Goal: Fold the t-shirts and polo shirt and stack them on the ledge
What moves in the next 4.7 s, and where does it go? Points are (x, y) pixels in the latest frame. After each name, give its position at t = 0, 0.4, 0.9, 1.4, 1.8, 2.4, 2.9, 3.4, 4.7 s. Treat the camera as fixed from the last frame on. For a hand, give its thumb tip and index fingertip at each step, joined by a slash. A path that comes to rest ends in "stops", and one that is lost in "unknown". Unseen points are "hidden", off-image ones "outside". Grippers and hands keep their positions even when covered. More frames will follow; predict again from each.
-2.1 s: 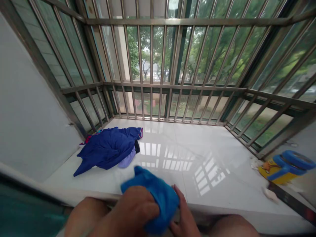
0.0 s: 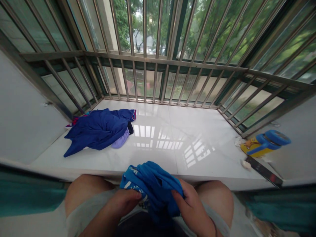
bright blue t-shirt with white logos: (154, 186) (155, 182) (162, 183) (165, 195) (157, 197) (159, 184) (154, 182) (162, 182) (168, 146)
left hand: (142, 191)/(155, 184) (141, 180)/(147, 174) (146, 173)/(148, 176) (172, 232)/(171, 188) (155, 186)/(158, 194) (130, 173)/(138, 172) (112, 168)/(119, 162) unknown
right hand: (172, 189)/(163, 182) (179, 180)/(175, 172) (187, 177)/(183, 184) (165, 223)/(153, 201) (162, 197)/(163, 176) (182, 174)/(182, 184) (190, 186)/(186, 188) (225, 160)/(226, 166) (168, 161)/(170, 149)

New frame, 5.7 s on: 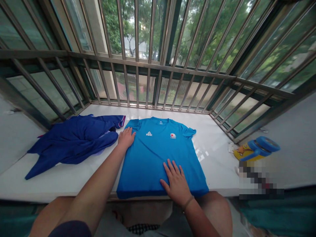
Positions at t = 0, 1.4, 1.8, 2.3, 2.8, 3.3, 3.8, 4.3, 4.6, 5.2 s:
bright blue t-shirt with white logos: (159, 155) (159, 157) (157, 159) (160, 160) (160, 159) (160, 159) (156, 161) stops
left hand: (135, 133)/(133, 129) (124, 168)/(124, 164) (131, 167)/(131, 164) (152, 147)/(152, 141) (152, 147)/(152, 141) (153, 145)/(152, 141) (180, 143)/(178, 136) (177, 142)/(178, 138) (172, 135)/(173, 136) (173, 141)/(175, 138)
right hand: (161, 180)/(163, 164) (177, 170)/(180, 160) (185, 171)/(186, 166) (192, 143)/(191, 139) (193, 133)/(195, 138) (192, 140)/(193, 137) (192, 141)/(195, 141) (190, 137)/(188, 130) (175, 148)/(172, 139) (194, 158)/(191, 157)

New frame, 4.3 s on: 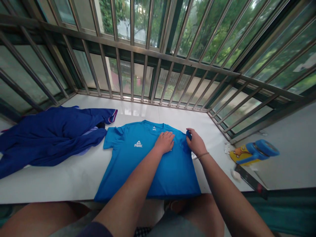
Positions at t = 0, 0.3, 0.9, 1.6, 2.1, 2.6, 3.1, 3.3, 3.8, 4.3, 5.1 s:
left hand: (173, 142)/(175, 137) (168, 134)/(169, 134) (169, 140)/(171, 137) (171, 141)/(171, 141) (172, 141)/(171, 141) (171, 139)/(170, 142) (170, 139)/(170, 142) (170, 139)/(170, 142) (170, 140)/(170, 141) (137, 139)/(135, 142) (127, 157)/(129, 147)
right hand: (187, 137)/(186, 130) (170, 148)/(168, 138) (190, 159)/(187, 158) (188, 159)/(185, 156) (185, 157)/(183, 149) (172, 137)/(175, 131) (180, 135)/(183, 129) (179, 155)/(177, 148) (177, 163)/(179, 152) (175, 164)/(178, 154) (173, 163)/(174, 153)

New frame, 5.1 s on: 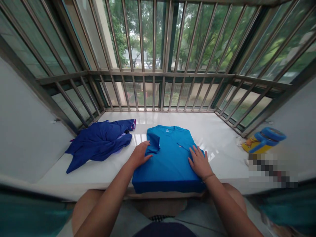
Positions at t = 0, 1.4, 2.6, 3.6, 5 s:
left hand: (150, 153)/(150, 145) (138, 150)/(142, 149) (141, 149)/(142, 148) (140, 149)/(142, 147) (150, 133)/(149, 129)
right hand: (188, 157)/(187, 148) (150, 131)/(153, 131) (151, 128)/(151, 128) (146, 139)/(145, 131) (162, 140)/(163, 141)

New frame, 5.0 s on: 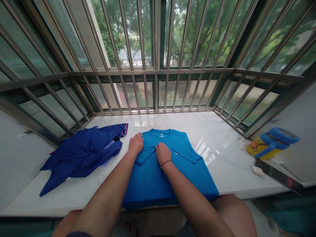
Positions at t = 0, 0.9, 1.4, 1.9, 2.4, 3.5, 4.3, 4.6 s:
bright blue t-shirt with white logos: (165, 166) (165, 167) (164, 165) (162, 166) (165, 172) (166, 173) (161, 171) (160, 171)
left hand: (143, 138)/(143, 134) (155, 147)/(154, 140) (146, 134)/(146, 132) (148, 134)/(148, 133) (141, 161)/(141, 163) (141, 149)/(142, 144) (132, 151)/(135, 150) (130, 165)/(134, 163)
right hand: (156, 147)/(158, 147) (173, 147)/(174, 148) (175, 135)/(175, 136) (173, 132)/(171, 131) (186, 160)/(181, 158) (188, 146)/(185, 142) (190, 151)/(186, 151) (192, 168)/(186, 164)

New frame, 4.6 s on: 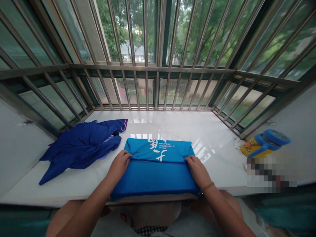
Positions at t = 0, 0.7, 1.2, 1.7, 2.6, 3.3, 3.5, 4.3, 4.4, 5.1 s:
bright blue t-shirt with white logos: (158, 166) (159, 167) (159, 167) (160, 170) (162, 183) (161, 158) stops
left hand: (129, 159)/(133, 157) (128, 164)/(132, 160) (125, 175)/(128, 166) (116, 196)/(114, 192) (114, 201)/(116, 206) (126, 145)/(129, 147) (132, 148)/(134, 148) (133, 141)/(132, 142) (130, 141)/(129, 142) (137, 150)/(133, 147)
right hand: (189, 164)/(183, 161) (193, 168)/(186, 162) (196, 171)/(191, 166) (206, 187)/(209, 186) (219, 197)/(216, 195) (195, 146)/(197, 144) (192, 148)/(193, 145) (189, 145)/(188, 145) (190, 144)/(190, 145) (186, 150)/(187, 149)

